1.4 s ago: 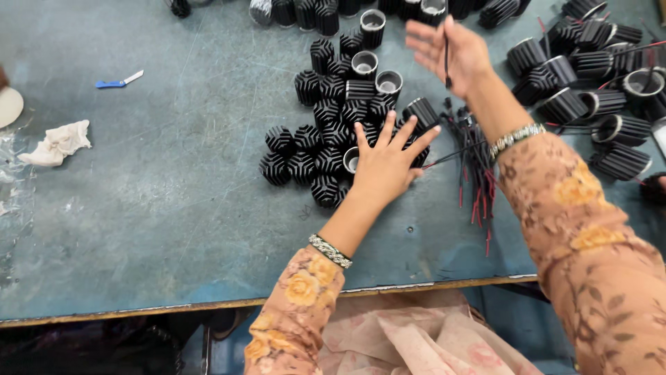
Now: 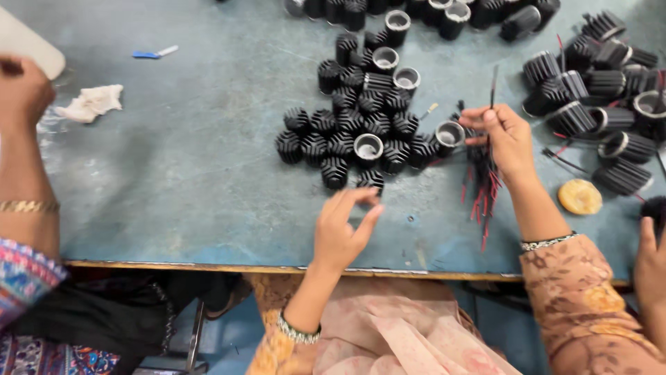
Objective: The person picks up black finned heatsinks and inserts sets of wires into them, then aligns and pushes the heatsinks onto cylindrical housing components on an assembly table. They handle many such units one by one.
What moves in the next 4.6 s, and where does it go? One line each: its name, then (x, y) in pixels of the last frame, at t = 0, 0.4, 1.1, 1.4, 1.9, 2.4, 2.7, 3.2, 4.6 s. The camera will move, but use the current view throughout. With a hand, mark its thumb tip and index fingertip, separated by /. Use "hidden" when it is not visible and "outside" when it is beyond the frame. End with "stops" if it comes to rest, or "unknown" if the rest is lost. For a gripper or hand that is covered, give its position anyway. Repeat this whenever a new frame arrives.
black finned heatsink: (448, 138) (447, 132) (265, 109) stops
black finned heatsink: (369, 183) (369, 183) (369, 183) (369, 183) (368, 198) (368, 201) (377, 186) (380, 185) (380, 192)
black and red connector wire: (492, 104) (511, 191) (493, 210) (504, 208) (495, 217) (490, 216) (485, 217) (436, 217) (424, 208)
left hand: (378, 210)/(372, 193) (452, 146)/(447, 99) (277, 110)/(242, 80) (331, 153)/(316, 133) (379, 211)/(370, 173) (349, 193)/(374, 190) (354, 185)/(370, 169) (360, 182)/(385, 172) (356, 183)/(391, 182)
right hand: (489, 110)/(473, 114) (508, 196)/(489, 193) (492, 213)/(476, 210) (506, 213)/(484, 211) (500, 219)/(480, 220) (492, 218)/(476, 218) (488, 222)/(480, 217) (436, 222)/(441, 212) (437, 214)/(434, 205)

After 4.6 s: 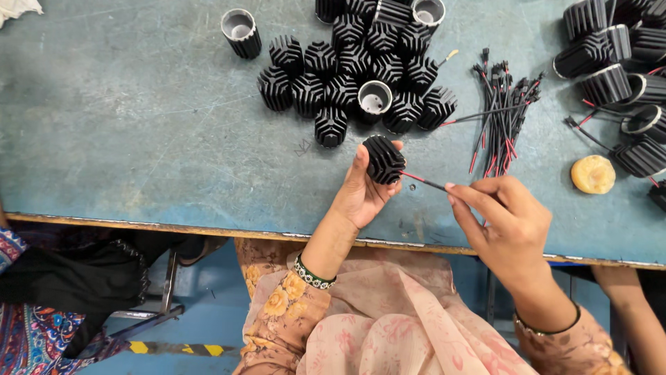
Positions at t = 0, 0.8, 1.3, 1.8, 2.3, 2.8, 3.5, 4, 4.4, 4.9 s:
black finned heatsink: (383, 159) (380, 157) (386, 157) (387, 158) (387, 161) (401, 170) (409, 177) (457, 201) (451, 200) (443, 191)
black and red connector wire: (439, 187) (431, 176) (424, 164) (422, 161) (421, 158) (435, 161) (440, 170) (452, 191) (447, 188) (437, 181)
left hand: (355, 148)/(396, 146) (353, 144)/(395, 144) (365, 151)/(396, 140) (365, 148)/(396, 135) (373, 160)/(395, 131) (418, 199)/(391, 130) (432, 204)/(402, 140) (480, 223)/(455, 154) (478, 221)/(451, 153) (471, 219)/(444, 151)
right hand: (454, 195)/(454, 186) (460, 196)/(434, 174) (452, 180)/(438, 164) (444, 170)/(433, 160) (430, 156)/(442, 150) (441, 168)/(446, 160) (440, 178)/(442, 172) (462, 193)/(460, 179) (455, 201)/(456, 179) (444, 194)/(443, 175)

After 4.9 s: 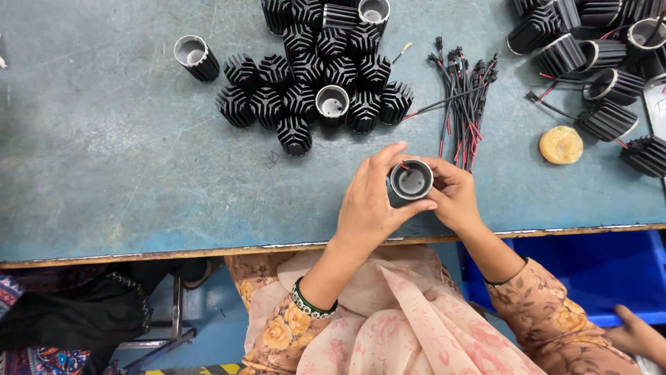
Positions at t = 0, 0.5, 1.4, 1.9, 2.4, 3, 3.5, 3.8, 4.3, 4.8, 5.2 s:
black finned heatsink: (410, 180) (409, 174) (407, 191) (399, 186) (383, 177) (495, 165) (499, 176) (482, 183) (531, 171) outside outside
black and red connector wire: (407, 170) (396, 168) (403, 179) (394, 169) (364, 158) (481, 142) (493, 149) (477, 160) (544, 149) outside outside
left hand: (434, 205)/(398, 142) (427, 198)/(403, 151) (412, 202)/(391, 155) (412, 201)/(391, 163) (395, 200)/(376, 153) (510, 203)/(482, 109) (493, 205)/(470, 125) (480, 212)/(458, 133) (443, 179)/(423, 124) (398, 163)/(398, 144) (398, 163)/(397, 145)
right hand: (416, 182)/(413, 163) (406, 181)/(399, 157) (401, 186)/(408, 177) (406, 180)/(404, 161) (413, 201)/(408, 189) (467, 188)/(456, 173) (466, 189)/(474, 159) (456, 192)/(464, 164) (488, 186)/(501, 144) outside outside

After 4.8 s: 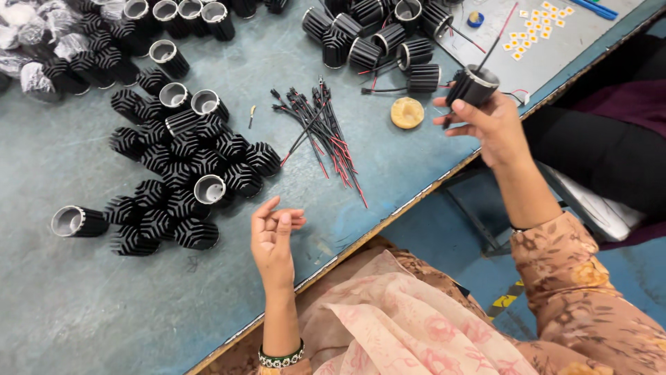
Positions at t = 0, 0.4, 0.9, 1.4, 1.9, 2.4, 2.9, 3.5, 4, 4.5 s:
black finned heatsink: (472, 87) (503, 87) (463, 87) (549, 39) (630, 59) (615, 56) (533, 48) (573, 41) (594, 59) hidden
black and red connector wire: (486, 57) (519, 63) (441, 115) (510, 50) (656, 43) (641, 37) (500, 73) (525, 57) hidden hidden
right hand: (458, 104)/(455, 89) (475, 104)/(498, 82) (451, 97)/(458, 82) (529, 41)/(557, 39) (596, 66)/(634, 53) (580, 65)/(616, 48) (509, 63)/(543, 43) (553, 52)/(568, 35) (488, 62)/(472, 60) (310, 149)/(302, 120)

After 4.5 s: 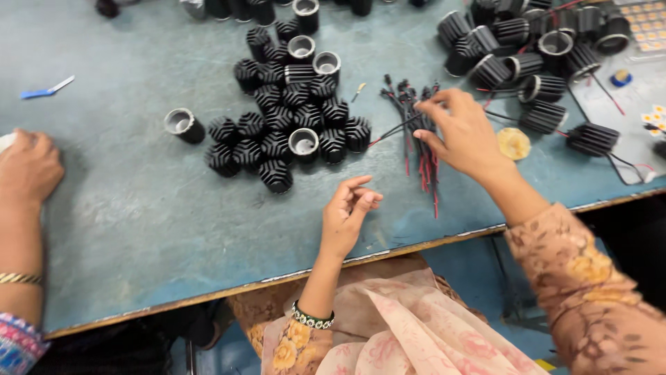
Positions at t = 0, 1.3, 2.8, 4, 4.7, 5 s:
black finned heatsink: (357, 134) (354, 124) (295, 171) (301, 193) (313, 200) (313, 200)
black and red connector wire: (399, 126) (389, 94) (374, 203) (388, 195) (368, 211) (374, 245)
left hand: (370, 194)/(369, 178) (363, 145)/(362, 111) (273, 177)/(306, 153) (330, 203)/(297, 184) (331, 197)/(330, 184) (358, 231)/(354, 225)
right hand: (417, 137)/(421, 107) (400, 101)/(397, 98) (381, 210)/(384, 204) (396, 205)/(389, 202) (382, 219)/(375, 214) (372, 254)/(364, 250)

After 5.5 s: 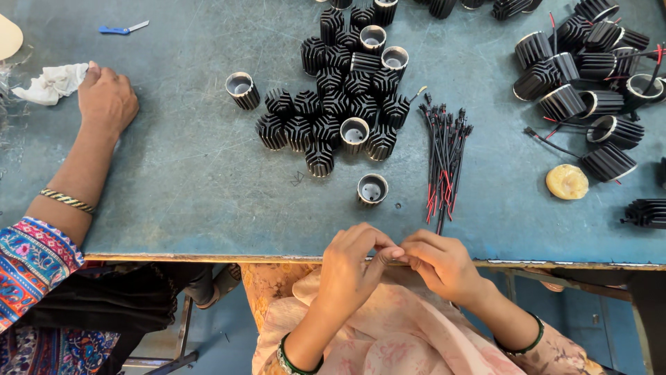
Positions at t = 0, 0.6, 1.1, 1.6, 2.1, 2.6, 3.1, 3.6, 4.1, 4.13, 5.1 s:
black finned heatsink: (371, 191) (371, 191) (371, 191) (371, 191) (371, 191) (361, 164) (359, 162) (360, 161) (355, 159) (354, 159) (362, 166)
black and red connector wire: (405, 256) (392, 251) (441, 238) (431, 227) (427, 234) (413, 198) (405, 189) (383, 168) (381, 170) (381, 170) (393, 172)
left hand: (400, 249)/(389, 248) (387, 236)/(375, 243) (307, 291)/(305, 299) (255, 254)/(253, 251) (335, 296)/(332, 258) (337, 160)/(368, 155) (334, 163)/(375, 160) (339, 159)/(380, 155) (337, 159)/(372, 150) (337, 159)/(371, 150) (345, 169)/(377, 168)
right hand: (412, 255)/(400, 250) (395, 256)/(396, 247) (431, 222)/(426, 220) (426, 220)/(422, 214) (419, 220)/(413, 212) (406, 200)/(407, 191) (386, 186)/(391, 180) (381, 168)/(381, 160) (383, 169)/(384, 162) (384, 169)/(384, 162) (394, 171)/(391, 164)

